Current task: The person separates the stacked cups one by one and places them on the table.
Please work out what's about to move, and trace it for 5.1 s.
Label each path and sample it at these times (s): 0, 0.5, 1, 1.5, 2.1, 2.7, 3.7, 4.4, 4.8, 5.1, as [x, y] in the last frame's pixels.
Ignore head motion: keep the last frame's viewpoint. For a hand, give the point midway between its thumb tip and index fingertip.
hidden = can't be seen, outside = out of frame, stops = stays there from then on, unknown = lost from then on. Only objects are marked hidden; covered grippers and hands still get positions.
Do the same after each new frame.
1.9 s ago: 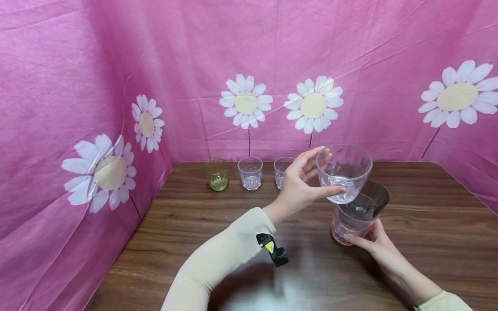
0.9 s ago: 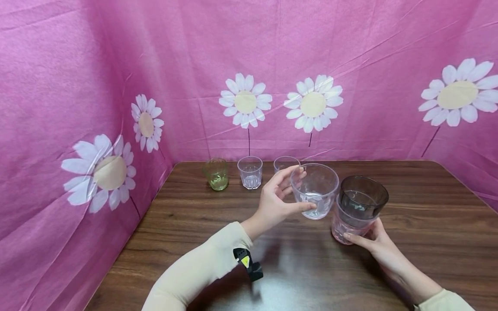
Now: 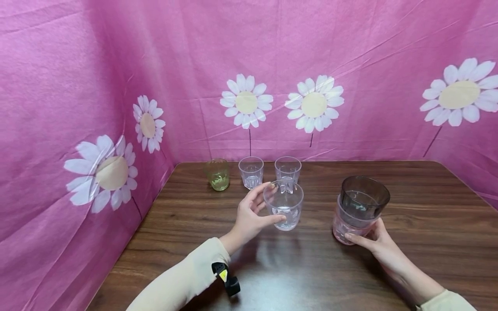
clear plastic cup: [284, 206] [262, 209] [242, 210] [224, 208] [211, 209] stops
left hand: [281, 203] [261, 207] [241, 208] [222, 206] [209, 208] [205, 211] [208, 198] [235, 192] [261, 192] [283, 197]

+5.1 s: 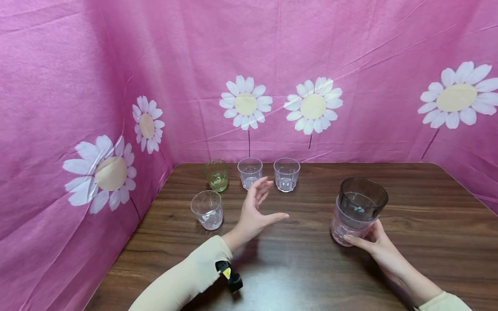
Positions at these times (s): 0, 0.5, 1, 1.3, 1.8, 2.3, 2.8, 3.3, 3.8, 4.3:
dark gray plastic cup: [361, 203] [361, 203] [361, 203] [361, 203] [362, 202] [362, 201] [362, 191] [343, 182] [321, 191] [306, 200]
left hand: [282, 198] [311, 192] [339, 191] [352, 191] [362, 195] [364, 197] [362, 187] [341, 179] [319, 187] [305, 196]

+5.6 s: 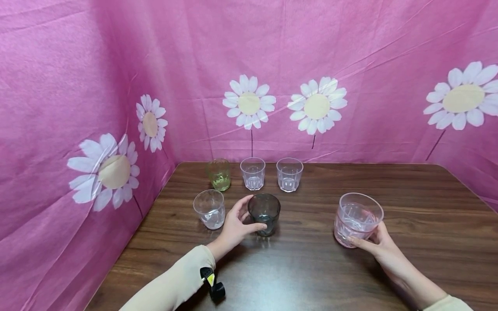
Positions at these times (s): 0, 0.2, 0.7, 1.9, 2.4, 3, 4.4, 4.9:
clear plastic cup: [359, 217] [359, 217] [359, 217] [359, 216] [359, 217] [359, 216] [327, 189] [320, 200]
left hand: [265, 212] [264, 212] [263, 208] [345, 206] [358, 208] [361, 210] [329, 183] [325, 194]

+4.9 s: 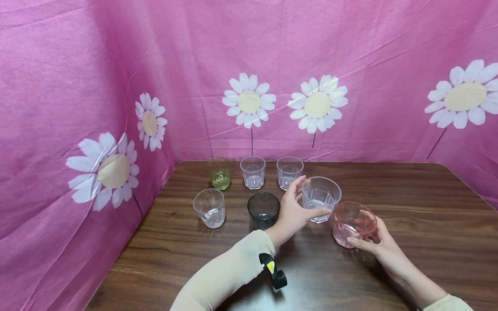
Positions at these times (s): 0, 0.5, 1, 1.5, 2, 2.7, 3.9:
clear plastic cup: [321, 200] [316, 208] [315, 212] stops
left hand: [325, 193] [322, 202] [320, 207] [321, 207] [321, 204] [294, 195] unknown

